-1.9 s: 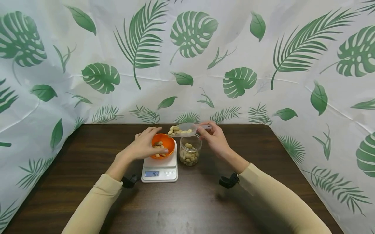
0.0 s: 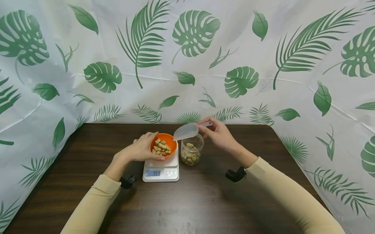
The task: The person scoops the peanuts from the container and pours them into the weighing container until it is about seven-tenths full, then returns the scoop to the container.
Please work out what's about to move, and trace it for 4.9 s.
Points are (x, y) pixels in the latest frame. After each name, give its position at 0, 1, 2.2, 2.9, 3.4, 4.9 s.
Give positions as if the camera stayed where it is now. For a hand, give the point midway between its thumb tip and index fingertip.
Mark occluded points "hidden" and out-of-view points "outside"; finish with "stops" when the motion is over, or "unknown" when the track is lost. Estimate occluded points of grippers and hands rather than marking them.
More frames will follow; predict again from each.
translucent plastic scoop: (189, 131) (199, 129) (193, 140) (192, 143) (190, 140) (196, 136)
left hand: (168, 145) (184, 141) (195, 142) stops
right hand: (205, 126) (215, 123) (202, 137) (199, 139) (199, 137) (212, 132)

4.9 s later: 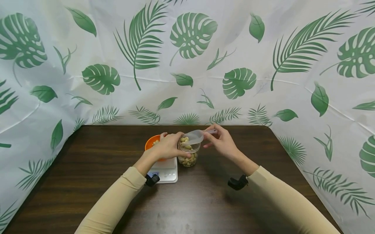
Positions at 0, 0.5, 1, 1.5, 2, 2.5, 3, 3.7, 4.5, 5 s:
translucent plastic scoop: (195, 137) (197, 136) (200, 135) (199, 134) (194, 131) (188, 132) (185, 133) (182, 134) (188, 132) (193, 129)
left hand: (194, 145) (195, 145) (195, 145) (193, 143) (185, 140) (177, 141) (169, 144) (168, 145) (167, 145) (174, 144)
right hand: (211, 133) (214, 133) (217, 133) (217, 132) (211, 129) (204, 129) (199, 129) (196, 130) (202, 127) (208, 124)

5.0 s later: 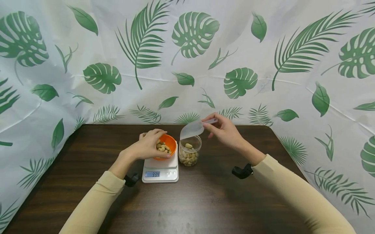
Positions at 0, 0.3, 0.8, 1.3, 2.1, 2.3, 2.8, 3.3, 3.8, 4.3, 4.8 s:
translucent plastic scoop: (195, 128) (196, 130) (196, 136) (193, 140) (189, 142) stops
left hand: (175, 143) (181, 143) (188, 143) (192, 143) stops
right hand: (209, 124) (211, 125) (206, 130) (200, 136) (196, 141) stops

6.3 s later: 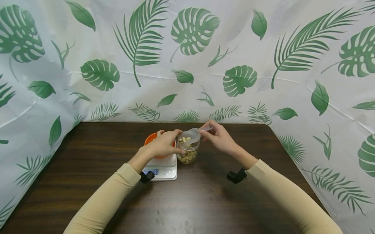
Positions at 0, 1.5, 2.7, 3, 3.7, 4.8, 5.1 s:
translucent plastic scoop: (192, 135) (197, 134) (191, 130) (187, 130) (182, 130) (186, 130) (191, 130)
left hand: (191, 142) (194, 142) (174, 140) (169, 142) (165, 144) stops
right hand: (207, 130) (214, 131) (207, 127) (202, 126) (196, 126) (201, 124) (207, 125)

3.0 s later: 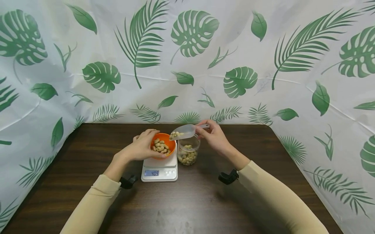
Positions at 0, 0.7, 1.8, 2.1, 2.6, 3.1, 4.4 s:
translucent plastic scoop: (187, 131) (183, 131) (186, 131) (191, 130) (199, 131) (195, 136) (192, 142)
right hand: (202, 127) (196, 127) (201, 125) (207, 126) (215, 127) (209, 131) (203, 135)

